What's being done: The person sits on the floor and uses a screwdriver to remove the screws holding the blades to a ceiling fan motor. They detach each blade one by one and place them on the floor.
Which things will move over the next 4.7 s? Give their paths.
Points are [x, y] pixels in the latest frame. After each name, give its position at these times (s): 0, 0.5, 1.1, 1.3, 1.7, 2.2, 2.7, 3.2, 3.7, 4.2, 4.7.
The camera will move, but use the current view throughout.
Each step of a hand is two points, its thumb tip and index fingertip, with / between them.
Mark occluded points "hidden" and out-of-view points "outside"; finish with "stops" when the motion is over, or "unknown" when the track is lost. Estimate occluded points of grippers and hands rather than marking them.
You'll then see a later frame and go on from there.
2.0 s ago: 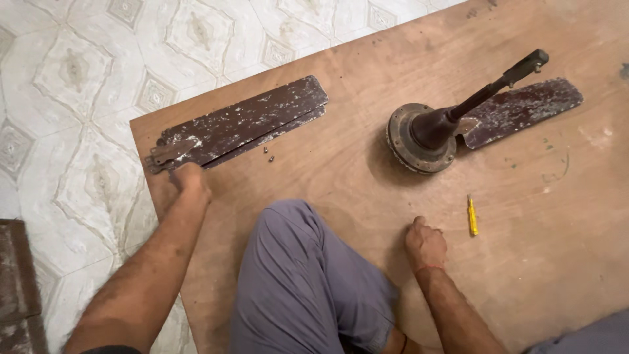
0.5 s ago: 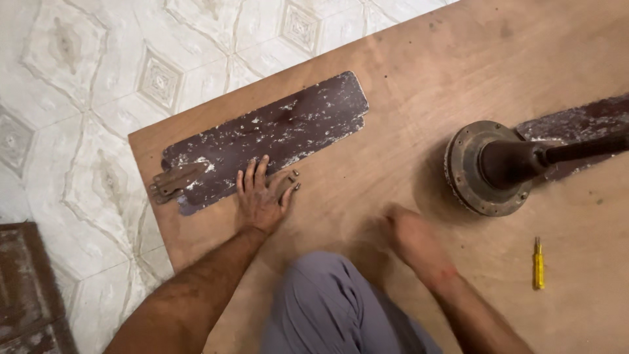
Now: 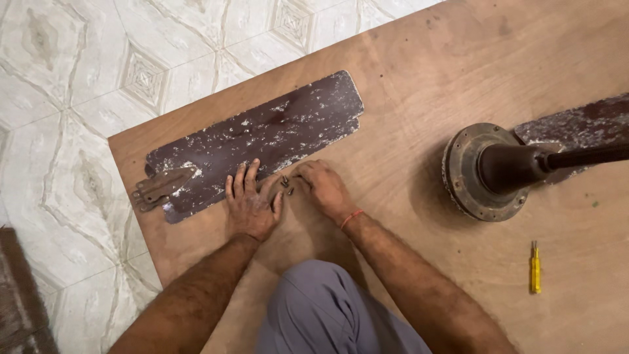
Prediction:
worn brown fan blade: [578, 128] [578, 128] [578, 128] [578, 128] [578, 128] [578, 128] [578, 128] [578, 128] [578, 128] [605, 122] outside
ceiling fan motor with downrod: [493, 170] [493, 170] [493, 170] [493, 170] [493, 170] [493, 170] [493, 170] [493, 170] [493, 170] [493, 170] [471, 157]
left hand: [281, 194]/[276, 173] [275, 192]/[275, 172] [272, 189]/[272, 168] [271, 188]/[273, 166] [272, 189]/[272, 165] [275, 188]/[275, 165] [276, 189]/[276, 166] [275, 189]/[275, 165] [267, 186]/[268, 162] stops
right hand: [300, 180]/[295, 173] [286, 185]/[283, 169] [280, 185]/[281, 174] [281, 187]/[283, 181] [280, 187]/[281, 176] [284, 178]/[289, 164] [289, 175]/[291, 160] [291, 172]/[294, 156] [481, 198]/[484, 199] [575, 149]/[567, 143] [571, 220]/[578, 219]

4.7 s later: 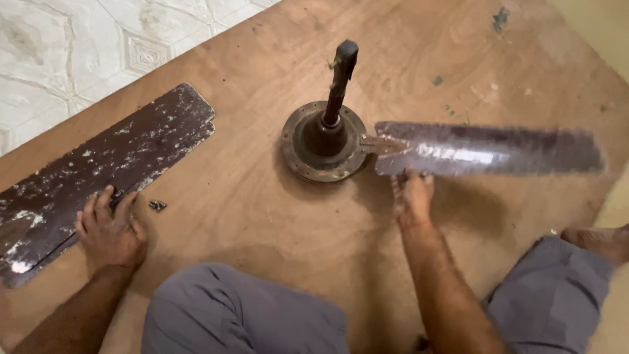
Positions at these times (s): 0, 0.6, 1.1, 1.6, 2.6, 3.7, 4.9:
worn brown fan blade: [482, 150] [394, 278] [390, 290] [390, 290] [390, 290] [385, 277] [381, 277]
yellow screwdriver: [399, 208] [399, 208] [399, 208] [400, 197] [399, 191] [366, 171] [350, 168]
left hand: [133, 218]/[132, 193] [131, 217]/[124, 191] [130, 215]/[115, 187] [130, 218]/[111, 190] [311, 178]/[307, 186] [339, 191]/[340, 196] [340, 189]/[342, 197]
right hand: [410, 166]/[415, 164] [341, 224]/[332, 224] [324, 228]/[318, 233] [398, 206]/[406, 204] [397, 202]/[407, 200] [362, 173]/[364, 165] [354, 162]/[353, 163]

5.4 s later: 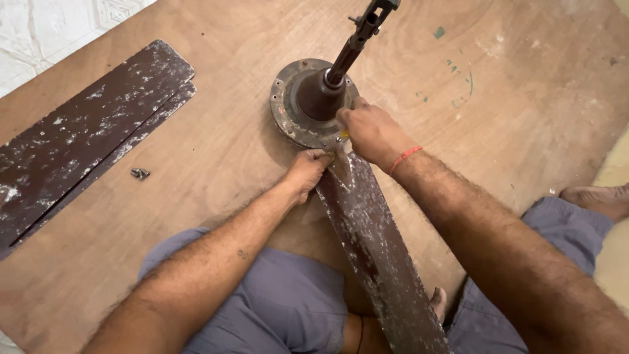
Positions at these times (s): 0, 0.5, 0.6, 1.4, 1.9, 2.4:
yellow screwdriver: [345, 134] [346, 132] [343, 129] [333, 139] stops
right hand: [349, 127]/[347, 123] [359, 129]/[348, 124] [355, 128]/[347, 124] [343, 131]/[341, 131] [343, 130]/[349, 138] [335, 126]/[335, 127]

